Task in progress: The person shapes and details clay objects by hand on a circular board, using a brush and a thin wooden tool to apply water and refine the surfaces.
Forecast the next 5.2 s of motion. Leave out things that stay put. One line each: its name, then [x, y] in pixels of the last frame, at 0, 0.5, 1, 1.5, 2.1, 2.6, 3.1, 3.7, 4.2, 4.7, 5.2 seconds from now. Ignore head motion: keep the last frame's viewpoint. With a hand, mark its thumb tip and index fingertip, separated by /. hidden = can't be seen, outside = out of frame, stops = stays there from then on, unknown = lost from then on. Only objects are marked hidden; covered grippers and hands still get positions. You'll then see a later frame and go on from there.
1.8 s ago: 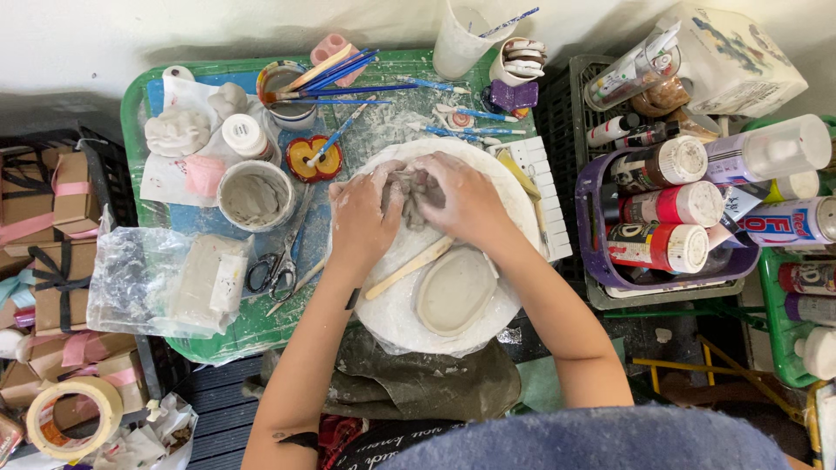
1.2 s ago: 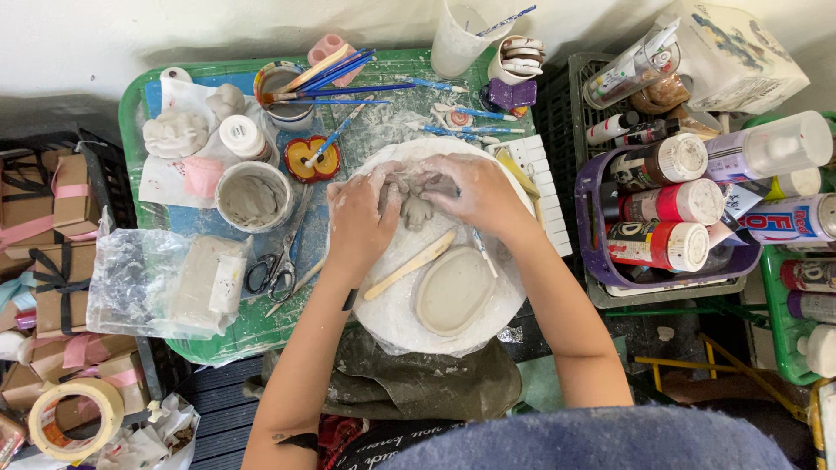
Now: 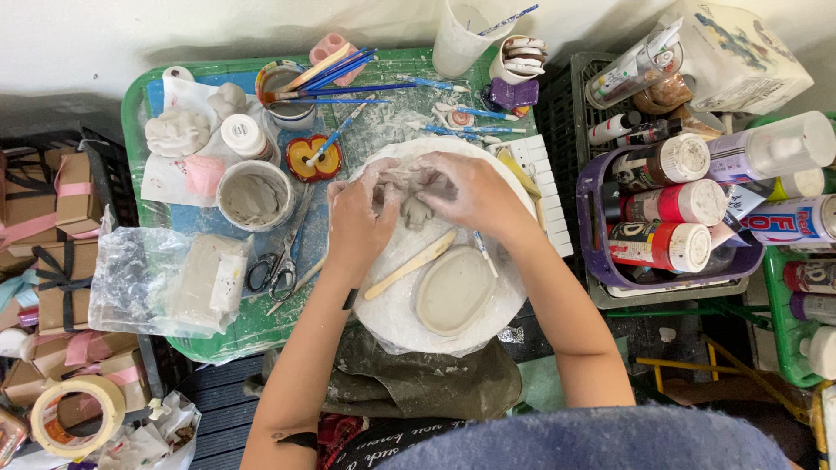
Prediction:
thin blue paintbrush: hidden hidden hidden hidden hidden hidden hidden hidden [505, 16] [517, 165] [491, 190]
left hand: [395, 194]/[397, 163] [397, 196]/[397, 161] [395, 196]/[396, 162] [394, 196]/[395, 160] [392, 191]/[398, 163] [393, 190]/[397, 163] [393, 188]/[398, 166] [399, 177]/[405, 156] stops
right hand: [424, 200]/[421, 172] [420, 198]/[413, 162] [424, 184]/[425, 149] [425, 197]/[422, 158] [419, 197]/[416, 160] [430, 190]/[424, 159] [459, 203]/[463, 170] [478, 189]/[482, 167] outside [599, 159]/[589, 157] [530, 191]/[541, 181]

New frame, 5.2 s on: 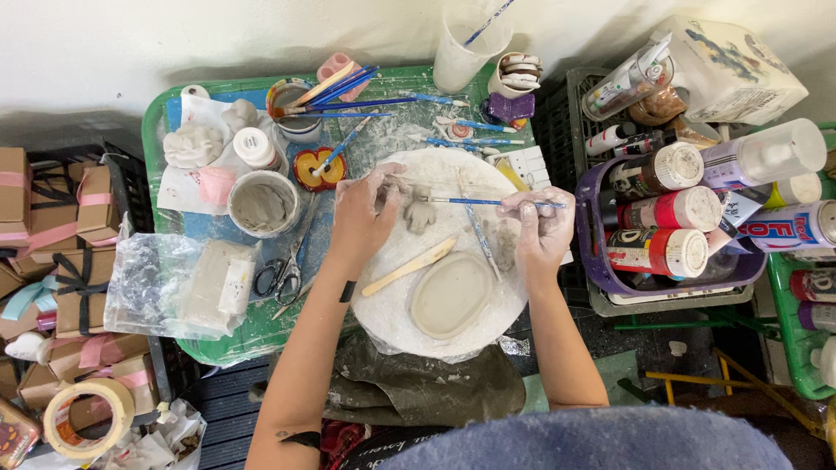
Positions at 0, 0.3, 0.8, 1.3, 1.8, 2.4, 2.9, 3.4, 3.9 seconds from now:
small clay figure: [419, 211] [419, 211] [419, 211] [419, 211] [413, 215] [404, 225] [393, 262] [392, 271] [393, 274]
thin blue paintbrush: [490, 201] [495, 205] [488, 199] [488, 179] [475, 221] [477, 236] [443, 282] [450, 282] [460, 291]
clay-smeared blue and white sculpting tool: [478, 232] [478, 232] [478, 232] [478, 232] [472, 217] [457, 211] [428, 212] [420, 215] [413, 215]
oval clay dish: [452, 296] [452, 296] [452, 296] [452, 296] [461, 290] [469, 285] [479, 260] [477, 254] [478, 246]
flat wooden modeling tool: [409, 266] [409, 266] [409, 266] [409, 266] [415, 269] [421, 280] [444, 292] [447, 290] [451, 286]
left hand: [398, 194]/[406, 169] [397, 194]/[405, 170] [398, 193]/[405, 168] [398, 193]/[406, 173] [391, 200]/[391, 172] [381, 227]/[372, 194] [345, 262]/[335, 228] [346, 281]/[330, 245] [361, 288]/[336, 251]
right hand: [527, 202]/[537, 192] [533, 207]/[546, 199] [533, 198]/[544, 188] [535, 164]/[539, 153] [511, 228]/[521, 223] [520, 247]/[531, 241] [480, 291]/[485, 287] [489, 290]/[489, 286] [504, 298]/[513, 294]

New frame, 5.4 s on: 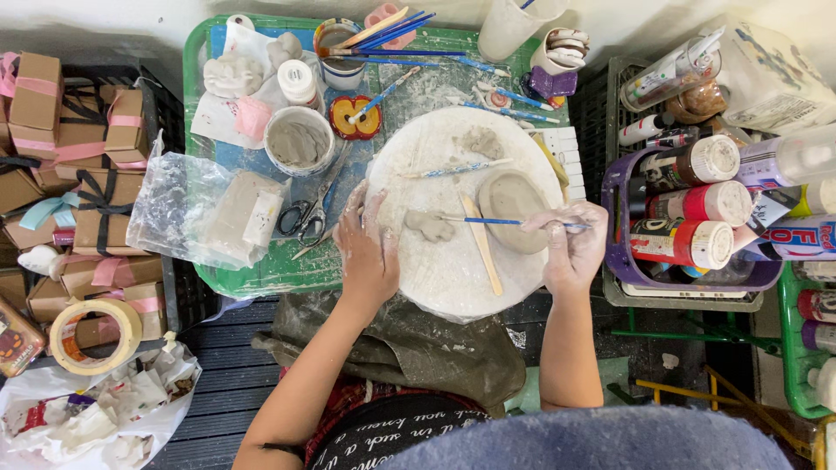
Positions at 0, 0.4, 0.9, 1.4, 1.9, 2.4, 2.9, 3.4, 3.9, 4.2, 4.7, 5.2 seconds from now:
small clay figure: [430, 225] [437, 236] [443, 240] stops
thin blue paintbrush: [507, 222] [469, 274] [483, 295] [481, 288] [489, 279] [517, 247] [512, 241] [514, 240] [511, 240] [512, 242] [398, 226] [341, 195]
clay-smeared blue and white sculpting tool: [457, 168] [447, 173] [443, 176] [443, 176] [443, 176] [445, 173] [450, 172] [450, 172] [450, 172] [450, 172] [450, 172] [438, 178]
oval clay dish: [515, 210] [514, 197] [512, 186] [512, 186] [512, 186] [519, 188] [539, 191] stops
flat wooden modeling tool: [482, 244] [489, 238] [496, 231] [496, 231] [496, 231] [502, 230] [515, 235] stops
left hand: [392, 233]/[381, 190] [400, 261]/[381, 215] [397, 257]/[389, 217] [397, 256]/[392, 218] [402, 253]/[397, 218] [428, 265]/[428, 237] [424, 263]/[422, 231] [425, 265]/[421, 233] [428, 282]/[429, 235] [424, 278]/[423, 239] [402, 237]/[405, 230] [344, 204]/[332, 199]
right hand: [551, 223]/[569, 211] [513, 291]/[509, 290] [517, 318]/[517, 320] [521, 315]/[522, 313] [534, 310]/[537, 306] [578, 278]/[585, 267] [569, 266]/[574, 257] [568, 266]/[573, 256] [566, 266]/[571, 254] [562, 275]/[558, 260] [418, 310]/[409, 288] [441, 189]/[436, 172]

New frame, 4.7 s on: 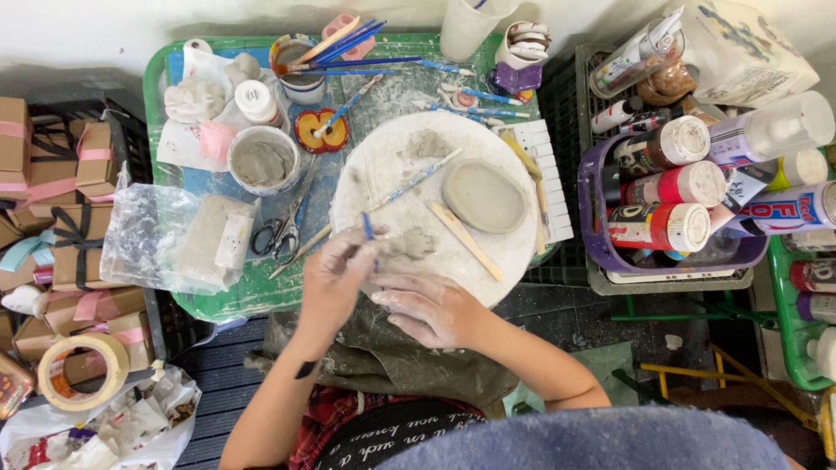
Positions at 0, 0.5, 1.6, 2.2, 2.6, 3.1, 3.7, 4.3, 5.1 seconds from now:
thin blue paintbrush: [368, 235] [310, 209] [303, 189] hidden hidden hidden hidden hidden hidden
clay-smeared blue and white sculpting tool: [417, 179] [405, 183] [485, 199] [480, 198] [480, 193] [482, 189] [473, 190] [477, 188] [489, 164]
left hand: [372, 246]/[377, 238] [314, 218]/[302, 213] [380, 214]/[371, 174] [385, 203]/[382, 160] [385, 203]/[384, 162] [385, 204]/[387, 164] [385, 205]/[396, 167] stops
right hand: [395, 317]/[382, 297] [410, 195]/[403, 178] [459, 205]/[463, 196] [456, 199]/[456, 183] [455, 195]/[454, 181] [456, 192]/[455, 177] [449, 192]/[449, 178] [452, 194]/[451, 177] [465, 178]/[463, 163]

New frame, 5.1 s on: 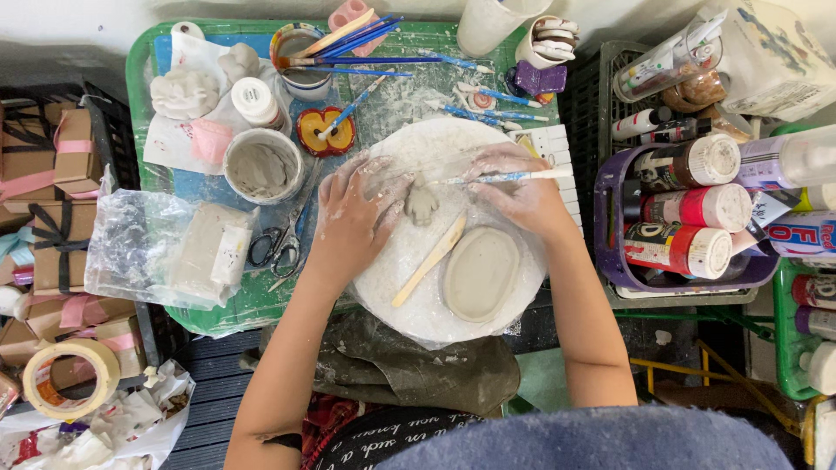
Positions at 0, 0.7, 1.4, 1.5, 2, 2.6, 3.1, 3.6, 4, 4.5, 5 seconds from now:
clay-smeared blue and white sculpting tool: [504, 178] [495, 204] [489, 206] [490, 204] [485, 208] [505, 189] [506, 180] [504, 180] [497, 183] [492, 186] [502, 180]
left hand: [391, 220]/[405, 181] [392, 212]/[388, 165] stops
right hand: [477, 191]/[475, 175] [467, 208]/[469, 191] [466, 211]/[467, 192] [465, 210]/[467, 192] [461, 208]/[461, 194] [475, 197]/[472, 182] [480, 195]/[477, 177] [476, 194]/[475, 177] [473, 195]/[471, 178] [468, 196]/[466, 181] [475, 193]/[474, 177]

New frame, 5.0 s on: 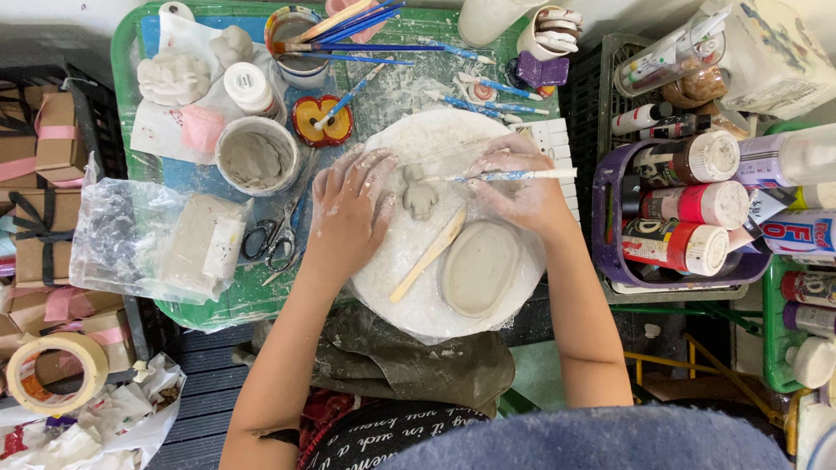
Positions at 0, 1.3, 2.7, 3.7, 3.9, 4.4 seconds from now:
clay-smeared blue and white sculpting tool: [504, 175] [501, 278] [498, 266] [497, 290] [491, 290] [515, 293]
left hand: [391, 203]/[390, 159] [387, 293]/[388, 250] [386, 292]/[392, 253] [399, 300]/[392, 257] [399, 299]/[390, 257] [412, 308]/[404, 270]
right hand: [476, 188]/[476, 171] [462, 284]/[465, 271] [460, 272]/[465, 255] [457, 287]/[463, 274] [460, 290]/[463, 277] [485, 282]/[492, 275]

